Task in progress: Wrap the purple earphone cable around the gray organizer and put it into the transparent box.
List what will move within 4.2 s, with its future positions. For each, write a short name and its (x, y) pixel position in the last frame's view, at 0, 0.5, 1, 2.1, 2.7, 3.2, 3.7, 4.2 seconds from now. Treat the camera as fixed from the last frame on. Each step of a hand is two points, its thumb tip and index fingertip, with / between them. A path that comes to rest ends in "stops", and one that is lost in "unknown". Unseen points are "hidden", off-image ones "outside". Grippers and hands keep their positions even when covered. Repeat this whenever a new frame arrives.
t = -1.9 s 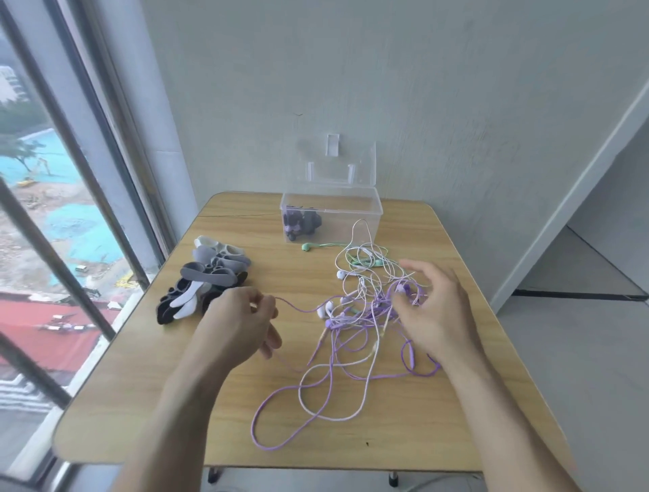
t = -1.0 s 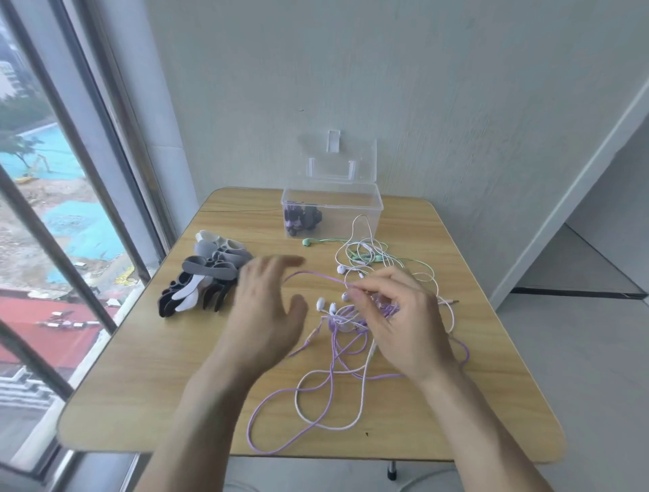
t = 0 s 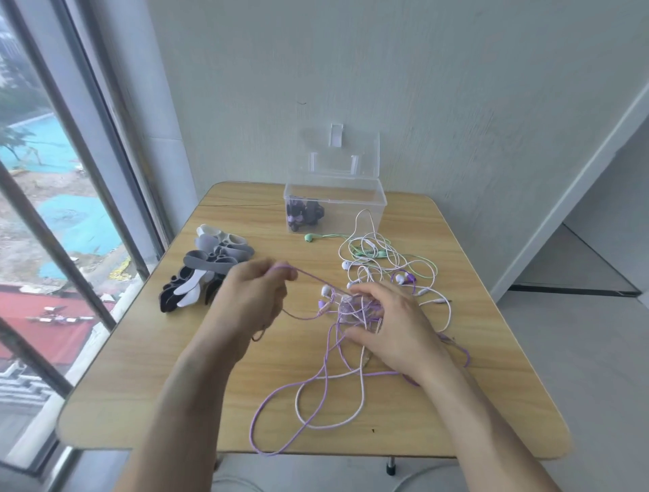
light purple earphones: (309, 278) (276, 301) (297, 299) (279, 247) (319, 255) (291, 240) (292, 317) (337, 298)
left hand: (283, 267)/(291, 280) (205, 277)/(221, 261) (277, 327)/(244, 279) (241, 243)/(248, 248) (299, 249)/(314, 261) (247, 225)/(269, 236) (247, 323)/(246, 333) (344, 294)/(338, 275)
right hand: (345, 331)/(348, 287) (382, 309)/(374, 289) (394, 312)/(369, 293) (395, 294)/(391, 283) (343, 277)/(343, 275) (370, 288)/(356, 282) (368, 279)/(366, 281) (348, 295)/(345, 295)

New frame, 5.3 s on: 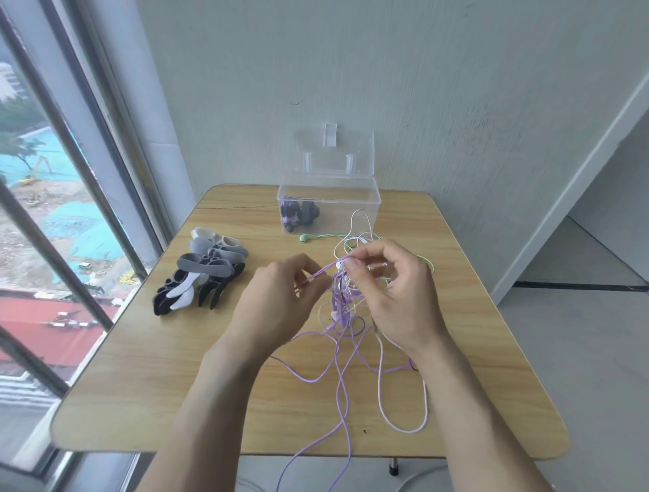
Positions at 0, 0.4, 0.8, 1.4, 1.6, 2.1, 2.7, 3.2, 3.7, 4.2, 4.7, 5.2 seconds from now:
light purple earphones: (322, 271) (302, 289) (314, 257) (340, 270) (343, 267) (360, 268) (345, 269) (368, 269) (356, 274) (343, 279) (351, 273) (330, 286)
tangle of white, purple and green earphones: (353, 296) (362, 299) (359, 296) (362, 304) (362, 299) (371, 307) (363, 305) (373, 306) (368, 307) (372, 309) (377, 314) (364, 318)
left hand: (328, 275)/(323, 281) (285, 246)/(277, 262) (305, 244)/(305, 270) (342, 273)/(357, 273) (324, 270)/(334, 268) (368, 292)/(372, 283) (353, 273)/(352, 277) (362, 294)/(362, 299) (363, 279)/(346, 289) (360, 271)/(358, 278) (370, 282)/(375, 285) (348, 275)/(347, 286)
right hand: (351, 259)/(350, 261) (382, 260)/(382, 265) (382, 256)/(381, 259) (391, 247)/(390, 253) (416, 236)/(411, 238) (399, 235)/(392, 237) (394, 239)/(391, 243) (418, 238)/(407, 242) (403, 235)/(399, 240) (390, 245)/(392, 248) (407, 230)/(401, 236) (347, 292)/(347, 272)

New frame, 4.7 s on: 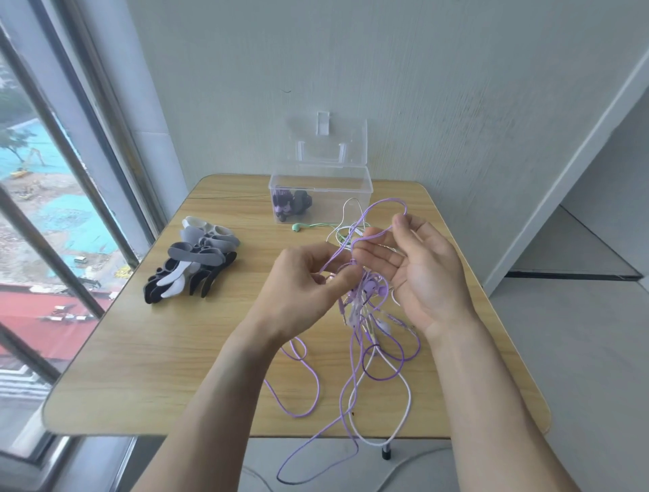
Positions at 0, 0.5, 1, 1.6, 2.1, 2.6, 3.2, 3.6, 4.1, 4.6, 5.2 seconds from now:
light purple earphones: (340, 259) (319, 273) (322, 264) (320, 264) (313, 262) (315, 260) (310, 252) (312, 255) (311, 249) (286, 260) (306, 274)
tangle of white, purple and green earphones: (365, 299) (353, 303) (350, 302) (344, 300) (347, 298) (346, 299) (347, 297) (347, 295) (346, 299) (350, 296) (350, 304)
left hand: (358, 267)/(363, 270) (337, 261)/(336, 272) (330, 263)/(327, 270) (337, 261)/(319, 271) (320, 247)/(318, 264) (327, 265)/(318, 269) (317, 255)/(316, 255) (328, 254)/(314, 260) (321, 251)/(327, 246) (280, 226)/(296, 237) (311, 251)/(315, 245)
right hand: (395, 216)/(389, 222) (336, 278)/(336, 259) (338, 286)/(344, 274) (329, 287)/(338, 288) (339, 270)/(336, 271) (337, 274)/(341, 261) (337, 264)/(337, 255) (346, 238)/(344, 276) (324, 279)/(329, 259) (351, 245)/(343, 271) (330, 283)/(334, 260)

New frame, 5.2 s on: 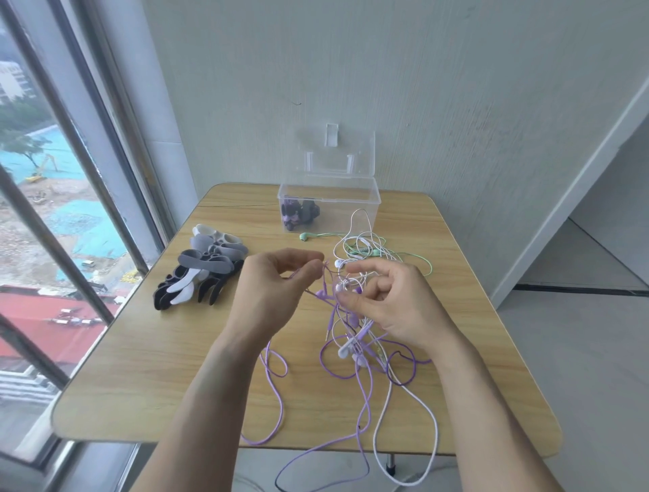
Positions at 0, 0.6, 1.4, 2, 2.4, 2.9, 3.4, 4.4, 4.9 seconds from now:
light purple earphones: (314, 284) (292, 285) (278, 301) (281, 306) (317, 316) (353, 295) (289, 283) (302, 279) (317, 332)
tangle of white, purple and green earphones: (357, 314) (373, 300) (414, 293) (417, 297) (421, 303) (424, 295) (402, 293) stops
left hand: (319, 261)/(323, 255) (272, 248)/(281, 244) (241, 235)/(250, 230) (354, 300)/(351, 288) (419, 326)/(400, 329) (374, 287)/(363, 298) (285, 237)/(280, 258) (268, 258)/(274, 273) (221, 242)/(232, 255)
right hand: (338, 293)/(342, 271) (389, 248)/(389, 264) (439, 255)/(435, 275) (416, 313)/(440, 272) (411, 319)/(419, 280) (432, 318)/(436, 272) (446, 275)/(435, 256) (409, 243)/(403, 250) (394, 274)/(407, 273)

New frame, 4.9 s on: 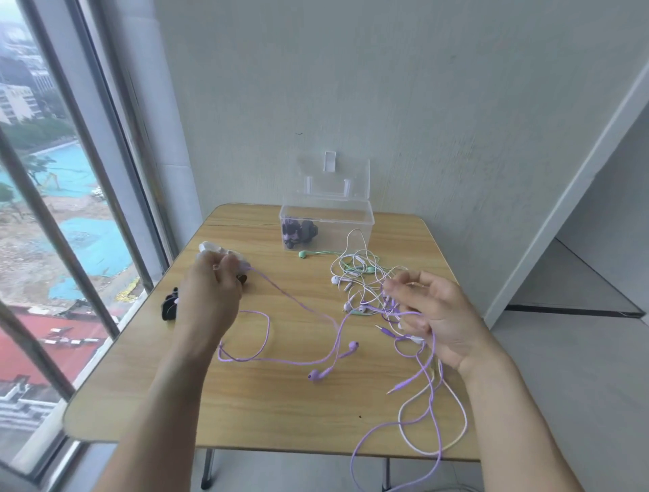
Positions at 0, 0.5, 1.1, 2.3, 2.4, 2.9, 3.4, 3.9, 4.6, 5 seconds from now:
light purple earphones: (314, 340) (271, 334) (270, 321) (299, 311) (303, 311) (306, 315) (327, 335) (329, 332) (302, 316) (302, 331)
left hand: (229, 256)/(237, 269) (223, 280)/(207, 249) (363, 316)/(374, 329) (278, 275)/(295, 268) (282, 279)/(286, 273) (280, 267)/(292, 257) (326, 320)/(343, 330) (335, 333)/(348, 334) (297, 286)/(314, 269) (292, 301)/(313, 301)
right hand: (384, 286)/(396, 286) (415, 310)/(418, 297) (363, 276)/(367, 254) (325, 318)/(332, 333) (318, 324)/(322, 342) (338, 327)/(331, 332) (358, 309)/(356, 322) (338, 302)/(336, 323) (341, 297)/(339, 320) (311, 357)/(304, 368)

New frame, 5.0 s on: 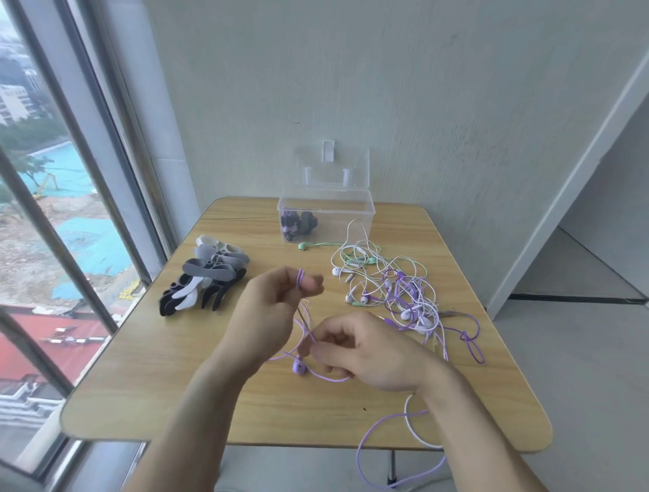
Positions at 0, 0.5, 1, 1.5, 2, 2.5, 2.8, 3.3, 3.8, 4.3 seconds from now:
light purple earphones: (303, 323) (319, 342) (293, 313) (322, 322) (319, 308) (316, 317) (324, 319) (303, 320) (353, 337) (332, 317)
left hand: (292, 293)/(314, 292) (324, 323)/(300, 333) (274, 270)/(293, 263) (305, 277)/(309, 296) (285, 258)/(268, 288) (293, 285)/(283, 301) (314, 289)/(298, 310) (268, 287)/(284, 275) (329, 311)/(334, 350) (264, 275)/(291, 282)
right hand: (313, 350)/(306, 361) (342, 314)/(343, 317) (295, 335)/(292, 334) (348, 283)/(350, 288) (395, 263)/(395, 261) (340, 298)/(349, 249) (333, 293)/(326, 307) (308, 327)/(305, 333) (336, 305)/(340, 324) (340, 308)/(342, 333)

